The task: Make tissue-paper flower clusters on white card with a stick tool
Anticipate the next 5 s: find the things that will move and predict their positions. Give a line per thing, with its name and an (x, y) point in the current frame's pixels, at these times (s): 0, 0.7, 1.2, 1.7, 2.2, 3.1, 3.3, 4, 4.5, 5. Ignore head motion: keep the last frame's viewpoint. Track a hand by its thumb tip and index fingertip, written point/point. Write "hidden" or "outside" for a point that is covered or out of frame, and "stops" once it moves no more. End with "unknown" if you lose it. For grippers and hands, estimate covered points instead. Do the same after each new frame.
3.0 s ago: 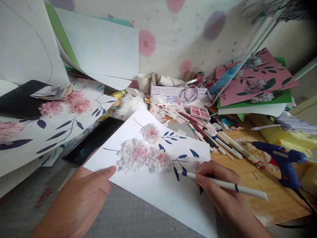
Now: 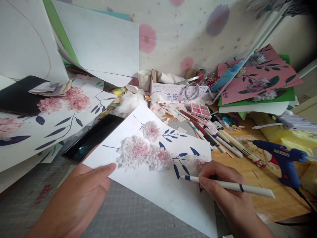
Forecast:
white card with tissue flowers and blue leaves: (159, 163) (159, 163) (159, 164) (159, 163) (159, 164) (159, 164) (159, 165) (170, 179) (174, 203) (177, 194)
white marker pen with blue bands: (227, 186) (227, 187) (227, 187) (228, 188) (225, 184) (221, 181) (224, 183) (244, 227) (281, 237) (262, 195)
left hand: (119, 162)/(118, 140) (118, 164)/(118, 141) (116, 165)/(115, 141) (117, 166)/(115, 139) (118, 164)/(116, 139) (119, 164)/(117, 140) (119, 163)/(117, 140) (116, 160)/(112, 136) (113, 151)/(115, 131) (132, 133)/(128, 114)
right hand: (201, 175)/(204, 188) (201, 178)/(204, 190) (201, 177)/(204, 189) (201, 178)/(204, 189) (199, 175)/(203, 186) (195, 171)/(196, 179) (197, 171)/(199, 182) (220, 212)/(214, 204) (243, 218)/(239, 200) (245, 182)/(228, 158)

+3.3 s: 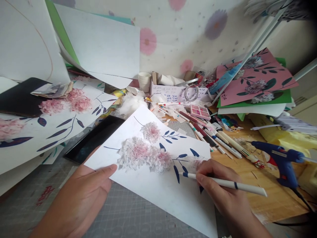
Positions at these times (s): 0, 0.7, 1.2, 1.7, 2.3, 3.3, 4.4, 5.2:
white card with tissue flowers and blue leaves: (160, 165) (166, 172) (169, 188) (175, 188) (175, 182) (175, 176) stops
white marker pen with blue bands: (223, 183) (243, 226) (279, 236) (260, 195) (223, 159) (222, 191) (194, 165) (201, 207)
left hand: (121, 164)/(118, 141) (118, 161)/(113, 137) (115, 152)/(117, 133) (133, 135)/(129, 115) (153, 179)/(159, 157) (159, 170)/(158, 157) (161, 165)/(158, 159) (159, 167)/(158, 160)
right hand: (197, 172)/(199, 182) (220, 212)/(214, 204) (242, 218)/(238, 199) (244, 182)/(227, 159) (203, 152)/(197, 157) (207, 186)/(181, 168) (172, 165)/(181, 169) (181, 186)/(172, 184)

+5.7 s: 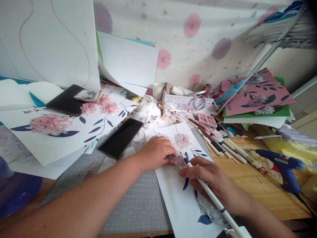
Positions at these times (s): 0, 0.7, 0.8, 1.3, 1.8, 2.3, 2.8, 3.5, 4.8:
white marker pen with blue bands: (212, 196) (206, 191) (205, 186) (204, 154) (200, 158) (198, 160) (205, 159) (199, 162) (209, 160)
right hand: (193, 180)/(184, 178) (188, 177)/(181, 171) (189, 175)/(181, 171) (188, 160)/(191, 162) (185, 162)/(188, 164) (182, 164)/(185, 165) (189, 160)/(192, 164) (183, 166)/(185, 166) (191, 162)/(194, 165)

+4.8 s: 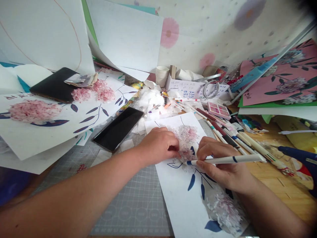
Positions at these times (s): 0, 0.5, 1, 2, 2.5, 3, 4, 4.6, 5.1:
white marker pen with blue bands: (223, 160) (210, 164) (209, 162) (209, 160) (212, 160) (208, 161) (216, 162) (215, 166) (211, 165)
right hand: (198, 161)/(202, 165) (189, 167)/(191, 167) (187, 165)/(188, 166) (189, 163)/(192, 165) (190, 162)/(192, 164) (188, 164)/(190, 165) (193, 163)/(196, 166) (191, 167)/(193, 169) (190, 166)/(191, 168)

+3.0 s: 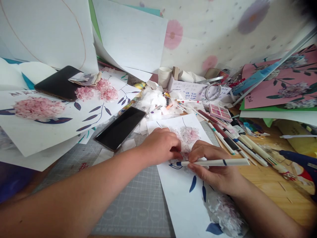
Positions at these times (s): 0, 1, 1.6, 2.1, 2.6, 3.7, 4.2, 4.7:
white marker pen with blue bands: (211, 163) (218, 164) (218, 168) (214, 167) (216, 167) (225, 166) (215, 168) (220, 167)
right hand: (191, 165)/(192, 166) (196, 164)/(199, 167) (193, 169)/(195, 170) (193, 167)/(194, 169) (192, 167)/(194, 169) (197, 165)/(200, 167) (195, 169)/(197, 171) (196, 167)/(199, 170)

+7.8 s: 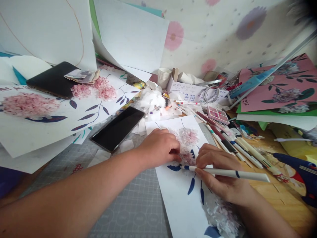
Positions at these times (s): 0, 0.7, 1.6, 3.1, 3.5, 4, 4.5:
white marker pen with blue bands: (224, 173) (229, 173) (227, 179) (276, 146) (221, 161) (226, 148) (234, 155)
left hand: (182, 162)/(176, 155) (182, 161)/(176, 155) (181, 162)/(175, 156) (158, 169)/(170, 170) (165, 188)/(171, 189) (163, 190)/(172, 186) (165, 161)/(173, 168)
right hand: (198, 170)/(200, 173) (200, 170)/(202, 172) (197, 176)/(200, 179) (257, 131)/(249, 127) (201, 162)/(205, 164) (209, 143)/(204, 138) (213, 152)/(212, 156)

